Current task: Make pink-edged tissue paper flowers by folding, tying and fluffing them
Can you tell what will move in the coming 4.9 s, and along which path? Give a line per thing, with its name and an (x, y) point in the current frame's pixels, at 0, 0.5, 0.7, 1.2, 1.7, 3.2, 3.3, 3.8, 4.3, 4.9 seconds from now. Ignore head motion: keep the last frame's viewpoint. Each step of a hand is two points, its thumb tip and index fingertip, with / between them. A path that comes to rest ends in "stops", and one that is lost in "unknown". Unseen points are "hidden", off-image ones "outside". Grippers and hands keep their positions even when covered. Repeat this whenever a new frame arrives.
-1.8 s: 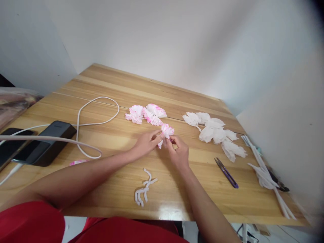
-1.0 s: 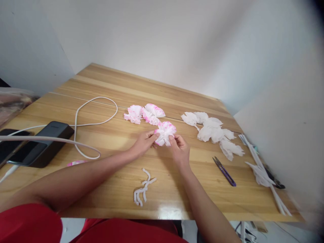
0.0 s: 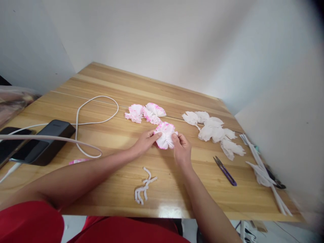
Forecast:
pink-edged white tissue paper flower: (166, 135) (164, 133) (164, 134) (162, 132) (161, 130) (166, 132) (165, 132) (165, 130) (165, 131) (161, 129)
left hand: (163, 133)/(161, 138) (167, 135)/(163, 134) (167, 138)/(163, 133) (162, 131)/(160, 130) (160, 130)/(158, 129) (163, 138)/(162, 137) (163, 138)/(161, 138) (162, 139)/(162, 140) (163, 134)/(162, 138) (159, 133)/(154, 139)
right hand: (175, 134)/(171, 138) (167, 139)/(165, 138) (168, 138)/(166, 137) (174, 134)/(169, 137) (166, 137)/(166, 139) (167, 138)/(168, 134) (167, 138)/(172, 132) (166, 140)/(165, 134) (169, 138)/(167, 138) (163, 143)/(159, 140)

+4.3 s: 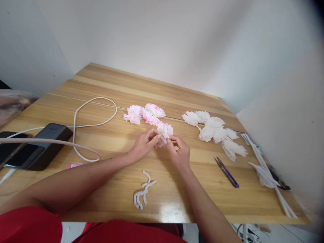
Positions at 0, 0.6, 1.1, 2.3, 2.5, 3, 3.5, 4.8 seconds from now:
left hand: (162, 136)/(161, 140) (158, 135)/(153, 141) (162, 135)/(159, 144) (164, 138)/(160, 143) (162, 143)/(159, 147) (164, 139)/(161, 145) (160, 132)/(160, 141) (160, 132)/(159, 142)
right hand: (168, 140)/(166, 140) (163, 145)/(158, 142) (166, 143)/(162, 138) (170, 138)/(167, 141) (170, 138)/(168, 141) (165, 142)/(164, 139) (169, 138)/(168, 141) (170, 138)/(168, 142)

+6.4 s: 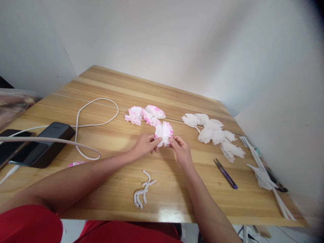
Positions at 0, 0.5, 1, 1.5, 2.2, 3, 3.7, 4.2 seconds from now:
right hand: (169, 138)/(167, 140) (166, 139)/(166, 142) (163, 142)/(164, 145) (164, 141)/(165, 144) (165, 141)/(165, 144) stops

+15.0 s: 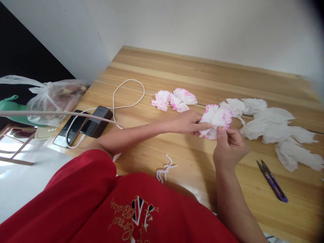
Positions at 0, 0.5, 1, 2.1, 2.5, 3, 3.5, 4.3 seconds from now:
pink-edged white tissue paper flower: (215, 121) (213, 121) (210, 120) (207, 120) (209, 123) (205, 121) (209, 125) (203, 122)
left hand: (212, 127)/(200, 135) (213, 126)/(205, 134) (210, 126)/(202, 133) (202, 123)/(194, 133) (203, 127)/(192, 135) (202, 124)/(192, 133) (205, 125)/(195, 134) (204, 117)/(195, 130)
right hand: (219, 128)/(218, 131) (219, 128)/(214, 131) (218, 128)/(212, 128) (201, 131)/(223, 117) (215, 127)/(213, 128) (208, 129)/(210, 126) (216, 125)/(214, 122) (207, 128)/(207, 127)

